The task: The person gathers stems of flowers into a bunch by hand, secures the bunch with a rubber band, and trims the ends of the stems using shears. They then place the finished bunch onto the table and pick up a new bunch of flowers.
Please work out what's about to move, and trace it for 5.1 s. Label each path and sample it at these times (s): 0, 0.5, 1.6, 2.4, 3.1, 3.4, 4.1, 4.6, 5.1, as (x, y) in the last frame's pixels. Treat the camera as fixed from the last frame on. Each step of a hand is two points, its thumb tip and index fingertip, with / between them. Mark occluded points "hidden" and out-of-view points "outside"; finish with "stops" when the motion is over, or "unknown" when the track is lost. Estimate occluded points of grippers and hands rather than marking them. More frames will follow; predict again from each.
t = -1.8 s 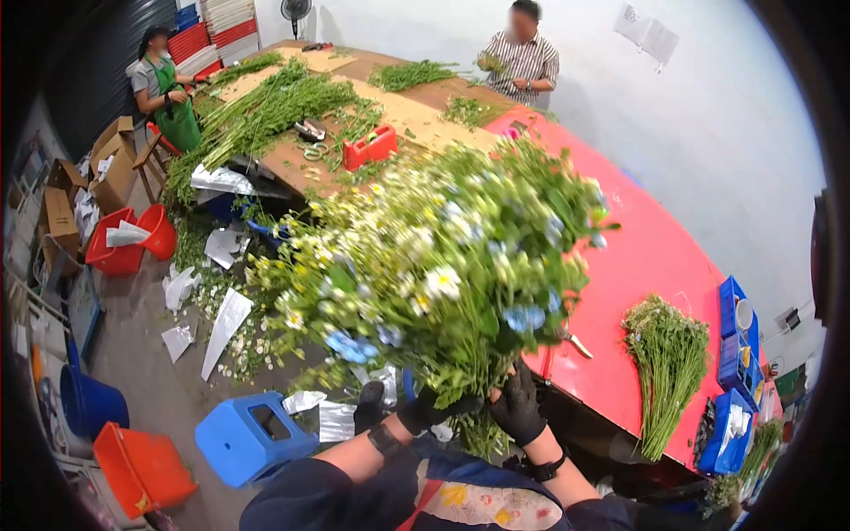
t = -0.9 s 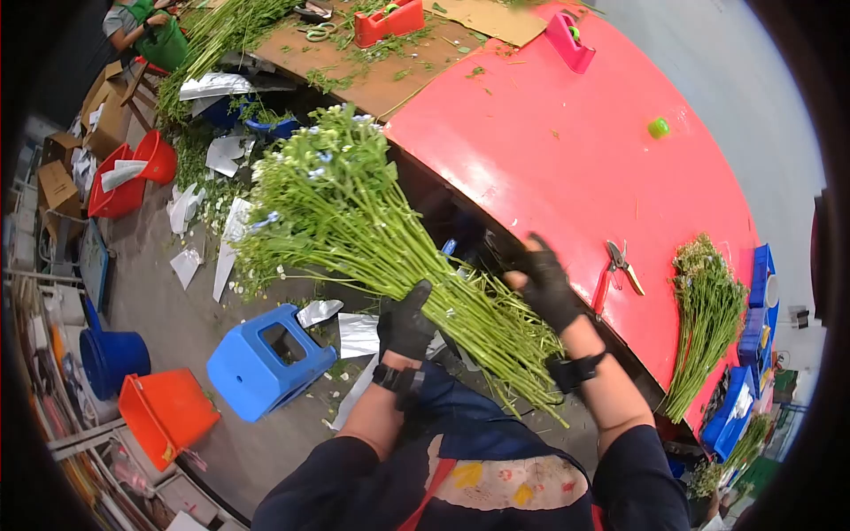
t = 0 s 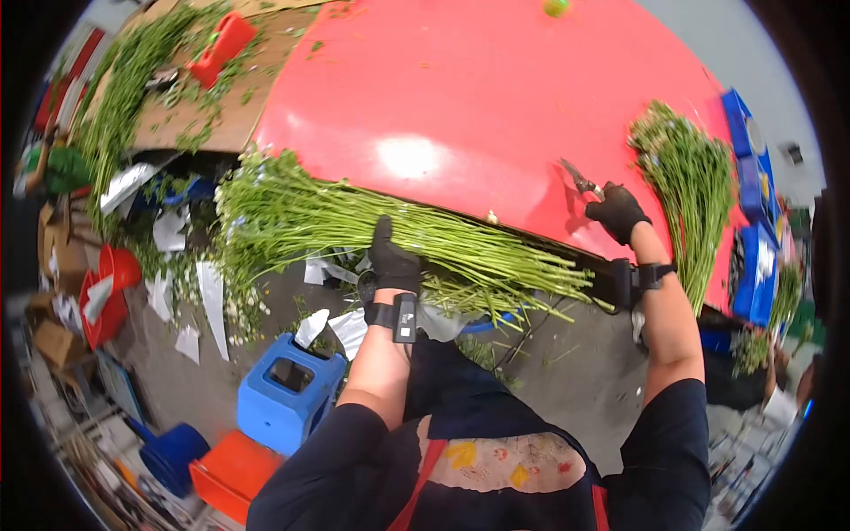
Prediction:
bunch of white and blue flowers: (372, 228) (393, 230) (389, 227) (397, 221) (390, 221) stops
red-handled shears: (588, 189) (653, 363) (498, 314) (496, 302) (499, 302) (498, 304) (503, 288) (505, 302) (506, 285)
left hand: (386, 219)/(397, 212) (389, 215)/(401, 205) (388, 209)/(401, 203) (393, 202)/(407, 195) (390, 204)/(400, 199) stops
right hand: (591, 215)/(604, 204) (647, 381)/(654, 338) (489, 321)/(487, 314) (485, 315)/(487, 309) (488, 311)/(485, 309) (487, 312)/(487, 302) (491, 296)/(494, 274) (496, 318)/(496, 310) (497, 296)/(501, 282)

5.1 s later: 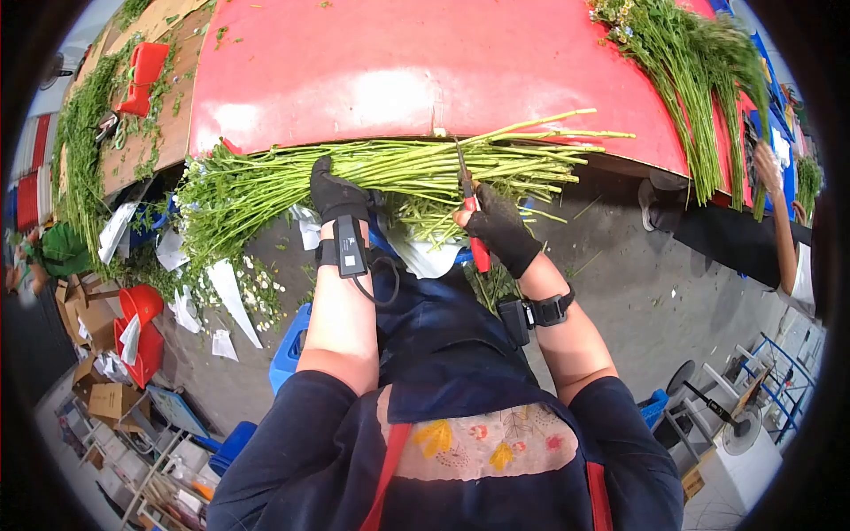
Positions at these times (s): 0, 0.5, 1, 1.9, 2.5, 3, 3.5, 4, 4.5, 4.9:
red-handled shears: (469, 202) (475, 248) (468, 222) (469, 243) (463, 233) (464, 231) (469, 224) (472, 225) (475, 244) (465, 231)
right hand: (458, 217)/(466, 199) (465, 259)/(464, 256) (459, 239)/(456, 219) (459, 254)/(464, 245) (454, 240)/(450, 233) (453, 241)/(454, 243) (460, 233)/(468, 199) (460, 237)/(461, 216) (464, 256)/(470, 247) (453, 237)/(451, 211)

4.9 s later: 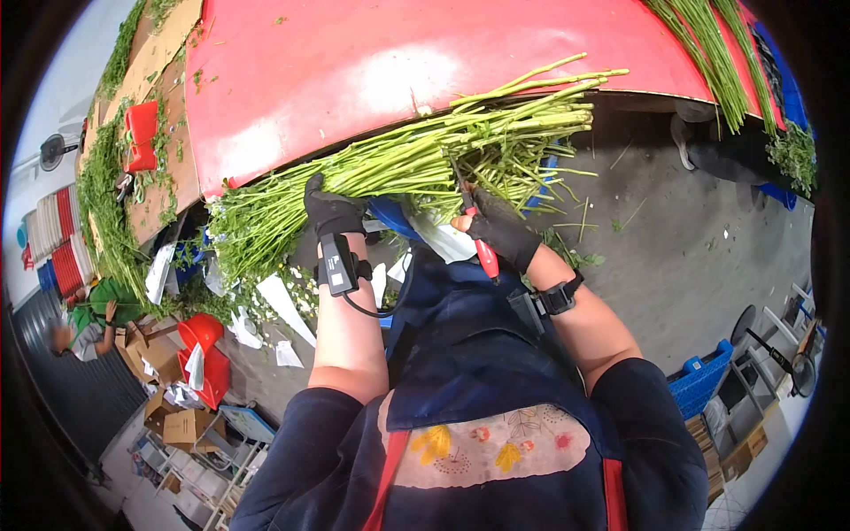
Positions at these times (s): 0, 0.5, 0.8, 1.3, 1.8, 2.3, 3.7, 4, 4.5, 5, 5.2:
red-handled shears: (470, 210) (471, 212) (477, 206) (477, 209) (470, 188) (477, 212) (471, 189) (471, 206) (466, 189) (464, 171) (475, 183)
right hand: (455, 220)/(453, 190) (459, 223)/(463, 216) (468, 221)/(470, 191) (473, 224)/(475, 208) (459, 207)/(461, 171) (468, 227)/(470, 195) (466, 209)/(468, 196) (461, 221)/(458, 193) (462, 205)/(468, 189) (461, 191)/(463, 161) (469, 201)/(472, 179)

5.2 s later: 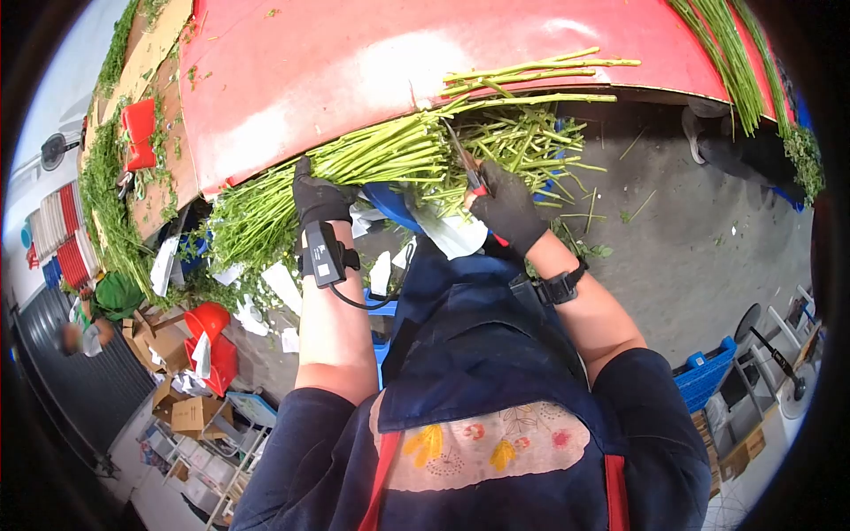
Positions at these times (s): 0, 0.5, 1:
right hand: (468, 198)/(471, 174) (454, 190)/(464, 142) (465, 202)/(469, 181)

